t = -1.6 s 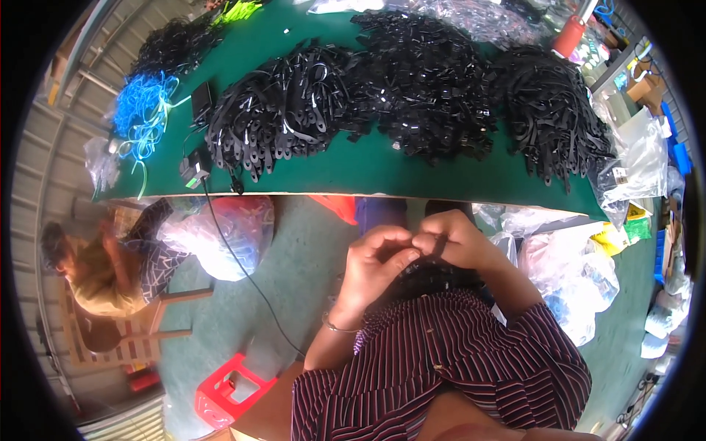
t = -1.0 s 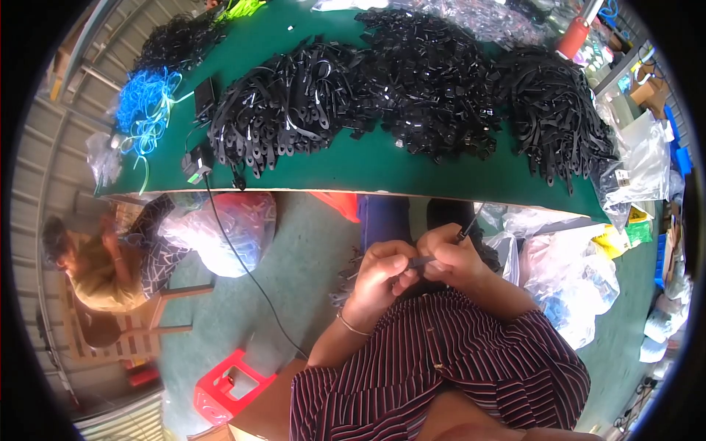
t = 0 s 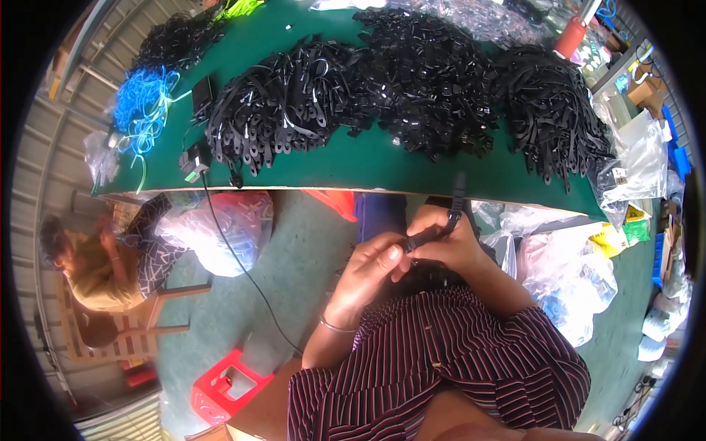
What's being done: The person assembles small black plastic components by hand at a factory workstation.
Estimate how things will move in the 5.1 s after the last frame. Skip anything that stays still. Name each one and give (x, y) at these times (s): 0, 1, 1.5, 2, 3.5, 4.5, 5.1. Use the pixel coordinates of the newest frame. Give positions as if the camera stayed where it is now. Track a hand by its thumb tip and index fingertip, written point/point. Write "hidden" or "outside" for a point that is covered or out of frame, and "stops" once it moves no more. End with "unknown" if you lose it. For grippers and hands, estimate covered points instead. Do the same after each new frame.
black plastic strap assembly: (426, 236) (395, 236) (396, 240) (391, 243) (406, 246) (418, 255) (414, 260)
left hand: (396, 246)/(410, 249) (368, 234)/(394, 253) (376, 238)/(397, 258) (366, 237)/(390, 257) (395, 245)/(398, 241) (415, 256)/(407, 254) (399, 248)/(416, 260)
right hand: (417, 255)/(413, 234) (415, 236)/(417, 228) (412, 246)/(416, 239) (408, 250)/(412, 243) (407, 253)/(402, 241) (418, 244)/(425, 251) (424, 257)/(431, 253)

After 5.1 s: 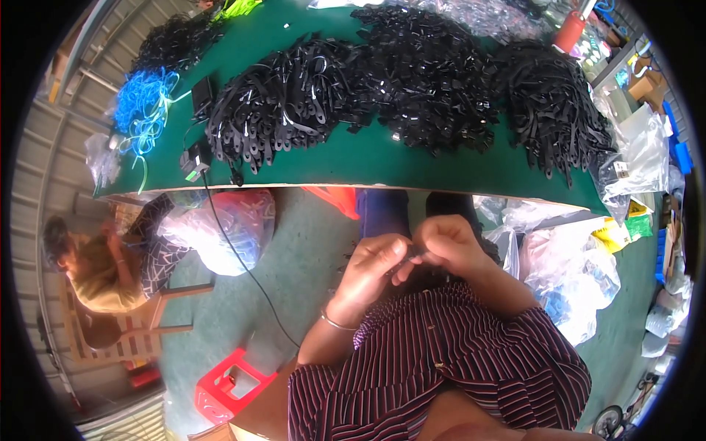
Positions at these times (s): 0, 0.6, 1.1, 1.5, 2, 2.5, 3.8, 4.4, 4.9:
black plastic strap assembly: (415, 255) (427, 245) hidden hidden hidden hidden hidden hidden hidden
black plastic strap with eyelet: hidden hidden hidden hidden hidden hidden (399, 163) (428, 198) (465, 175)
black plastic strap: hidden hidden hidden hidden hidden hidden (525, 106) (453, 193) (476, 190)
left hand: (399, 242)/(417, 254) (386, 270)/(395, 249) (367, 301)/(372, 279) (357, 282)/(358, 263) (355, 189)/(356, 177) (289, 101)/(280, 101) (376, 127)/(404, 123) (432, 218)/(439, 202) (425, 235)/(428, 210)
right hand: (424, 252)/(431, 248) (459, 248)/(457, 231) (492, 225)/(489, 215) (557, 107)/(553, 96) (557, 76)/(557, 69) (556, 66)/(553, 61) (534, 132)/(530, 124) (472, 197)/(420, 205) (457, 184)/(432, 172)

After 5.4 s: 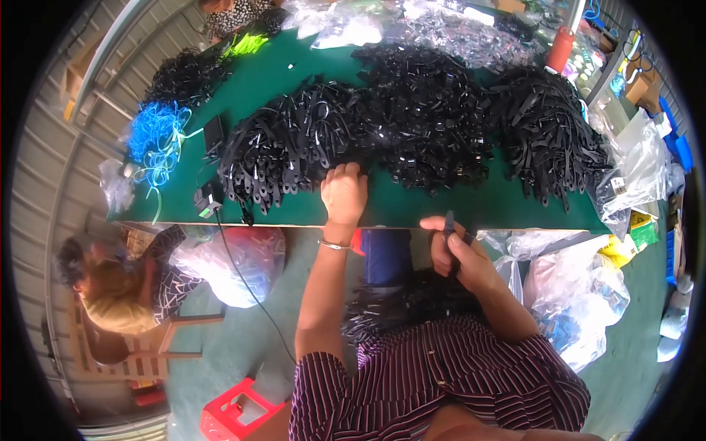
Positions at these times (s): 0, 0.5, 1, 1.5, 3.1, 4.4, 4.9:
black plastic strap with eyelet: (450, 228) (446, 231) (428, 236) (425, 258) (418, 274) (409, 271) (419, 296)
black plastic strap: (466, 238) (467, 239) (462, 241) (459, 252) (450, 255) (465, 247) (451, 265)
small black plastic buckle: hidden hidden (380, 214) (403, 253) (406, 282) hidden hidden
left hand: (364, 178)/(356, 168) (367, 176)/(364, 166) (366, 210)/(384, 206) (383, 250)/(405, 253) (401, 272)/(407, 275) (407, 283)/(403, 265) (412, 291)/(416, 293)
right hand: (455, 234)/(425, 222) (451, 236)/(424, 220) (431, 247)/(422, 225) (424, 269)/(416, 251) (416, 286)/(416, 269) (434, 254)/(431, 260) (421, 285)/(435, 295)

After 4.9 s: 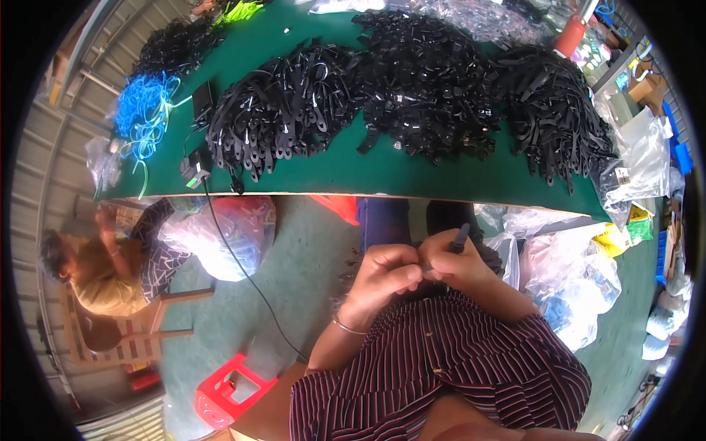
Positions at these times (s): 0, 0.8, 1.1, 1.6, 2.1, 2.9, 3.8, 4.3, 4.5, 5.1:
black plastic strap with eyelet: (425, 272) (417, 251) (413, 248) (371, 223) (385, 229) (398, 244) (410, 234) (416, 241) (406, 256) (410, 260)
black plastic strap: (459, 239) (456, 237) (459, 232) (403, 228) (420, 236) (417, 246) (433, 237) (434, 239) (429, 245) (430, 250)
small black plastic buckle: hidden (417, 247) (411, 244) (364, 218) (383, 226) (394, 243) hidden hidden hidden hidden
left hand: (417, 267)/(421, 269) (407, 249)/(415, 254) (403, 247)/(414, 242) (370, 229)/(384, 218) (377, 227)/(392, 236) (374, 244)/(402, 256) (415, 237)/(415, 230) (405, 237)/(412, 230) (400, 246)/(410, 245) (402, 262)/(400, 263)
right hand: (427, 260)/(441, 271) (424, 254)/(422, 234) (427, 250)/(426, 230) (419, 234)/(416, 226) (436, 231)/(427, 232) (424, 240)/(420, 254) (447, 239)/(442, 248) (418, 252)/(416, 232) (420, 257)/(420, 243) (416, 265)/(413, 249)

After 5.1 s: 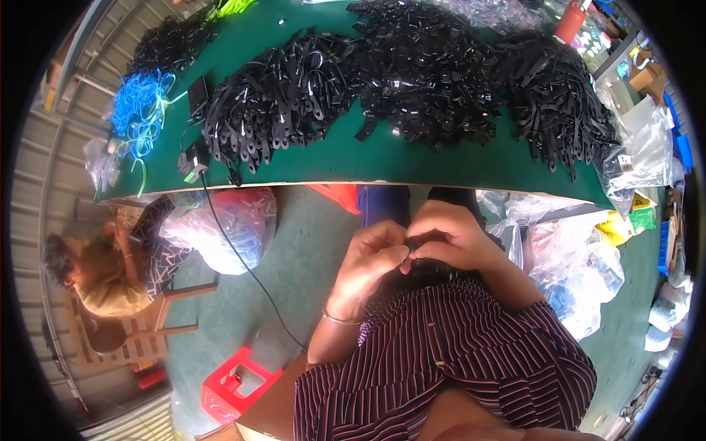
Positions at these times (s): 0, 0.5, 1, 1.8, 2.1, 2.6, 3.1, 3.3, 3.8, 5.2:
black plastic strap: (430, 237) (432, 235) (433, 236) (436, 237) (433, 231) (454, 231) hidden hidden hidden hidden
left hand: (402, 250)/(400, 251) (410, 236)/(407, 223) (423, 253)/(420, 254) (407, 239)/(417, 241) (400, 238)/(410, 244) (391, 262)/(397, 242) (374, 299)/(370, 286) (368, 305)/(362, 292) (358, 292)/(348, 282) (261, 47)/(263, 50)
right hand: (416, 253)/(413, 236) (416, 247)/(412, 225) (424, 241)/(436, 245) (417, 252)/(412, 232) (420, 247)/(416, 227) (449, 245)/(444, 222) (468, 284)/(466, 275) (498, 231)/(495, 228) (536, 73)/(531, 64) (583, 0)/(575, 7)

